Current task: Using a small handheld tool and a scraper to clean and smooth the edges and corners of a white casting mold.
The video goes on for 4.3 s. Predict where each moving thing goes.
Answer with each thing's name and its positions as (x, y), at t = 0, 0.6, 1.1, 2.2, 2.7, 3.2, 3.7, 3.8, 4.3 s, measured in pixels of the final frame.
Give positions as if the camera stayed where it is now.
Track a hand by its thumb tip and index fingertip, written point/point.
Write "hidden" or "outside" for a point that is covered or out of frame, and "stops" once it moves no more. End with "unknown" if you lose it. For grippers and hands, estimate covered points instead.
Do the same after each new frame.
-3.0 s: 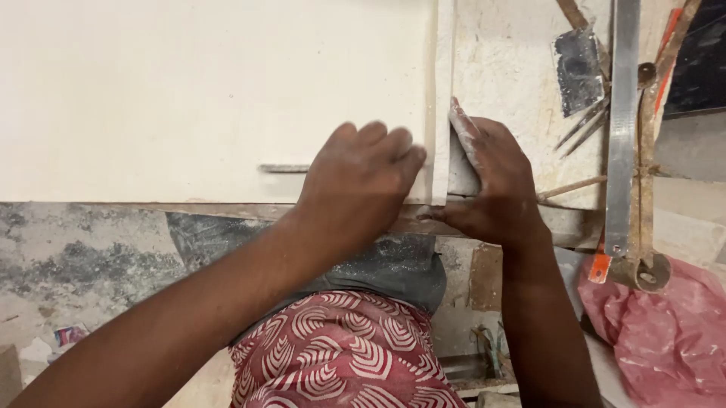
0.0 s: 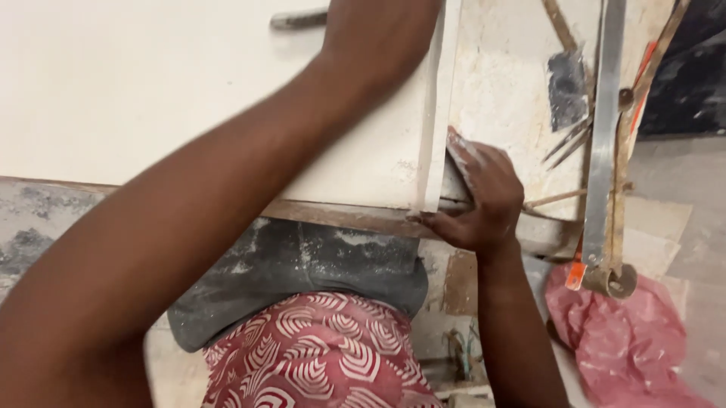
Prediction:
thin metal scraper blade: (306, 19) (292, 182) (308, 127) (306, 147) (289, 137) (289, 192) (291, 186) (296, 165) (289, 147)
left hand: (423, 17)/(412, 27) (407, 200)/(394, 199) (407, 208)/(404, 201) (419, 218)/(398, 209) (405, 170)/(416, 159) (400, 196)/(407, 185) (402, 195)/(405, 186) (405, 192)/(413, 181) (401, 171)/(413, 160)
right hand: (409, 212)/(452, 140) (410, 211)/(451, 139) (419, 219)/(445, 143) (420, 212)/(451, 144) (427, 207)/(451, 141) (426, 201)/(449, 139) (428, 204)/(453, 142) (424, 207)/(454, 144) (423, 207)/(454, 143)

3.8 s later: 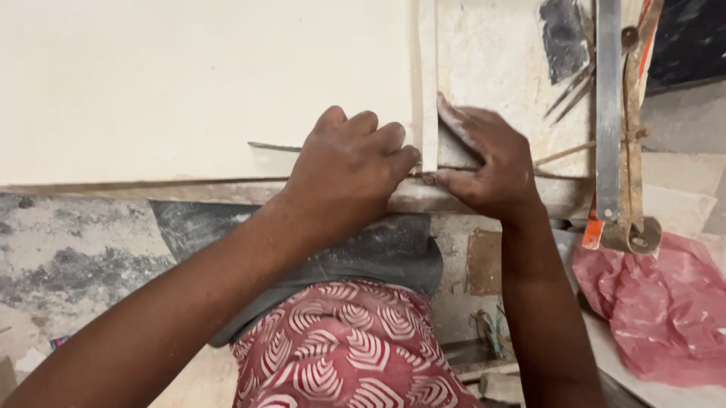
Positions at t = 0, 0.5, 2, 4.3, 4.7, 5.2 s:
thin metal scraper blade: (284, 148) (275, 132) (274, 74) outside (283, 86) outside
left hand: (397, 163)/(404, 151) (390, 143)/(403, 130) (398, 109)/(406, 105) outside (391, 58)/(395, 57) outside
right hand: (423, 179)/(444, 109) (421, 179)/(445, 108) (427, 159)/(443, 107) (434, 155)/(447, 98) (431, 156)/(449, 98) (425, 154)/(446, 99)

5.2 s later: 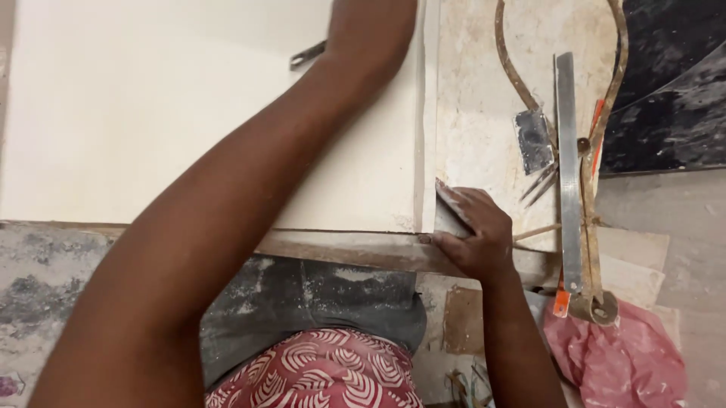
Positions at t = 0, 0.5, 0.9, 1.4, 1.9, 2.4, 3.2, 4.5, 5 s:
thin metal scraper blade: (312, 53) hidden hidden hidden hidden hidden (367, 84) hidden hidden
left hand: outside/(398, 8) (409, 69)/(411, 80) (406, 217)/(403, 209) (408, 144)/(404, 150) (385, 78)/(387, 83) (404, 235)/(396, 229) (415, 164)/(408, 161) unknown

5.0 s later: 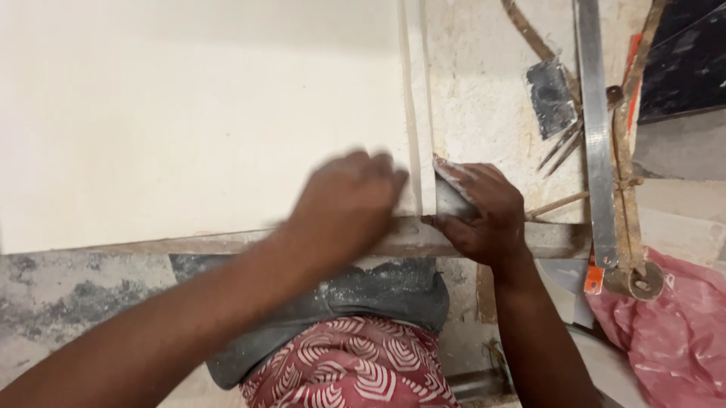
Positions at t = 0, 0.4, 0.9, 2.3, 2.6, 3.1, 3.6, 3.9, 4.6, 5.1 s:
thin metal scraper blade: hidden (281, 155) (301, 94) outside (273, 147) (271, 67) (253, 134) (273, 174) (288, 164) (281, 83)
left hand: (386, 178)/(387, 167) (396, 118)/(392, 104) (388, 164)/(397, 157) outside (385, 118)/(392, 116) (373, 9)/(381, 11) (365, 105)/(375, 99) (387, 160)/(394, 156) (374, 237)/(385, 229) (385, 123)/(396, 109)

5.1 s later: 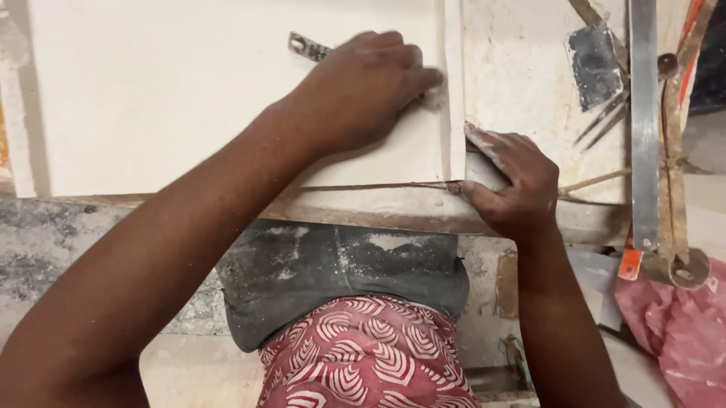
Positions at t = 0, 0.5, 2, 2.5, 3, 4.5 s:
thin metal scraper blade: (314, 50) outside hidden hidden hidden hidden
left hand: (416, 91)/(428, 78) outside outside (408, 130)/(421, 109) (404, 26)/(416, 29) unknown
right hand: (459, 180)/(473, 132) (450, 186)/(470, 138) (454, 188)/(469, 136) (451, 183)/(470, 133) (443, 188)/(471, 132) (455, 187)/(473, 139)

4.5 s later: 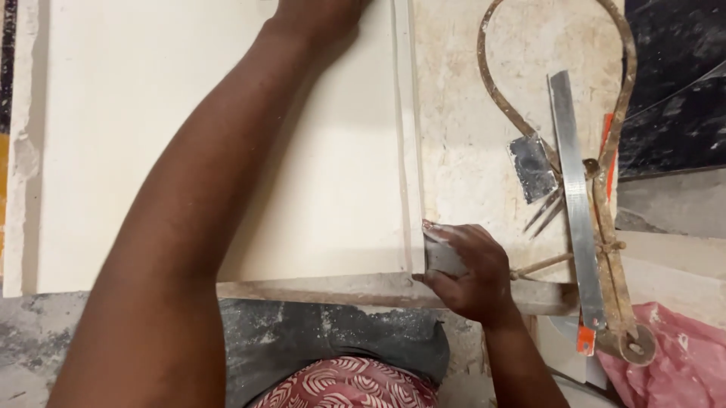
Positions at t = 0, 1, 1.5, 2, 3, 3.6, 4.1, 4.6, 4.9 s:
thin metal scraper blade: hidden (278, 29) (283, 245) (279, 247) (340, 7) outside outside outside outside
right hand: (416, 271)/(429, 229) (413, 268)/(435, 225) (408, 269)/(430, 222) (416, 261)/(429, 222) (412, 262)/(428, 217) (411, 262)/(428, 220) (421, 263)/(430, 220) (410, 271)/(425, 210) (406, 272)/(425, 207)

